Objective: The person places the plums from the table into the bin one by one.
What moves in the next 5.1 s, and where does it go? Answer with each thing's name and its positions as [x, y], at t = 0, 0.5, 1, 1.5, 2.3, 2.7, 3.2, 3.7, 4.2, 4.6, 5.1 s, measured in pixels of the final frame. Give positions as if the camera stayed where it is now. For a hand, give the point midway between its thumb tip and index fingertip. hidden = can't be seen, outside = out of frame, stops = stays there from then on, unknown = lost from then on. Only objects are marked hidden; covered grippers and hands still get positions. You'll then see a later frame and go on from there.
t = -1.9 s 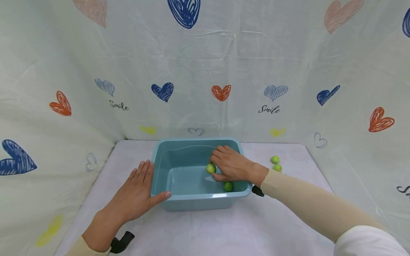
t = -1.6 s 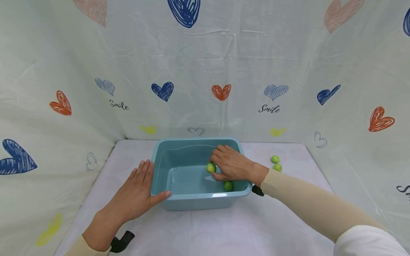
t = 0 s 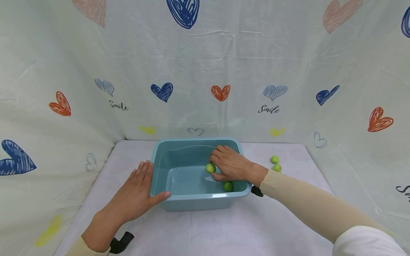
green plum: [210, 169] [210, 168] [213, 191] stops
green plum: hidden hidden hidden hidden [278, 176] [278, 176] [278, 176] [276, 176] [277, 169] [269, 151] [232, 147]
right hand: [209, 170] [209, 170] [209, 170] [209, 168] [260, 147] [281, 163] [282, 177] [279, 179] [280, 171] [271, 154] [233, 149]

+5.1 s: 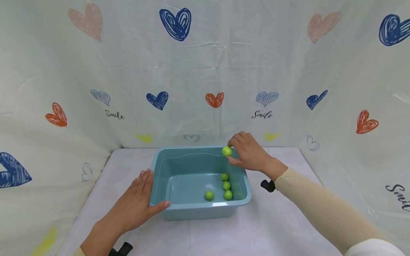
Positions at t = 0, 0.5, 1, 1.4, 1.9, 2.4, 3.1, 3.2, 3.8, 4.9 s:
green plum: [227, 151] [210, 164] [207, 169] [207, 171] [206, 172] [206, 173] [207, 173] [207, 174] [206, 189] [206, 189]
right hand: [228, 154] [209, 166] [207, 171] [206, 173] [206, 174] [207, 175] [207, 174] [207, 175] [206, 174] [246, 149]

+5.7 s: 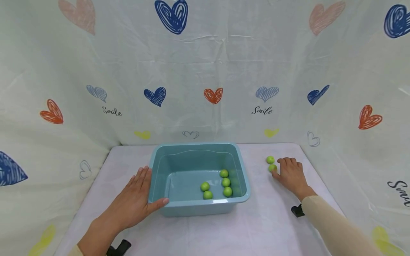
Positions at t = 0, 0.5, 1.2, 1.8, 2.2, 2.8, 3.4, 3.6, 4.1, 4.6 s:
green plum: [272, 169] [272, 168] [273, 166] [271, 165] [269, 164] [261, 161] [247, 145] [234, 146] [215, 160] [209, 163]
right hand: [277, 168] [275, 170] [276, 169] [274, 168] [271, 166] [263, 163] [249, 149] [236, 149] [215, 161] [209, 164]

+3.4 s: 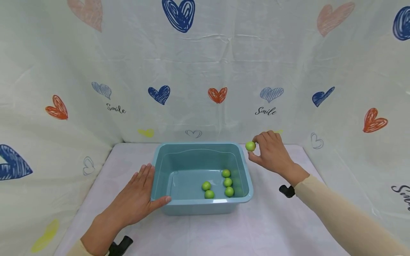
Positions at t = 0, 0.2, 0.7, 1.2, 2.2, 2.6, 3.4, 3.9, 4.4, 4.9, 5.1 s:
green plum: [250, 146] [238, 146] [218, 159] [212, 162] [211, 163] [211, 163] [219, 177] stops
right hand: [252, 149] [239, 149] [218, 161] [212, 164] [211, 164] [211, 164] [211, 165] [217, 156] [257, 140] [274, 151] [274, 154]

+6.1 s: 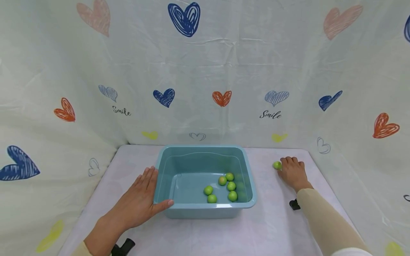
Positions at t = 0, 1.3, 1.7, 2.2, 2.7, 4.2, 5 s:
green plum: [277, 166] [268, 155] [263, 150] [246, 142] [218, 157] [214, 175] [214, 189]
right hand: [281, 167] [271, 159] [266, 153] [248, 144] [219, 159] [214, 178] [214, 178]

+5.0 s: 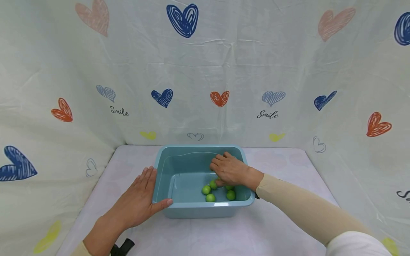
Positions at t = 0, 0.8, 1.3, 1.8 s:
right hand: [213, 178] [211, 170] [225, 157] unknown

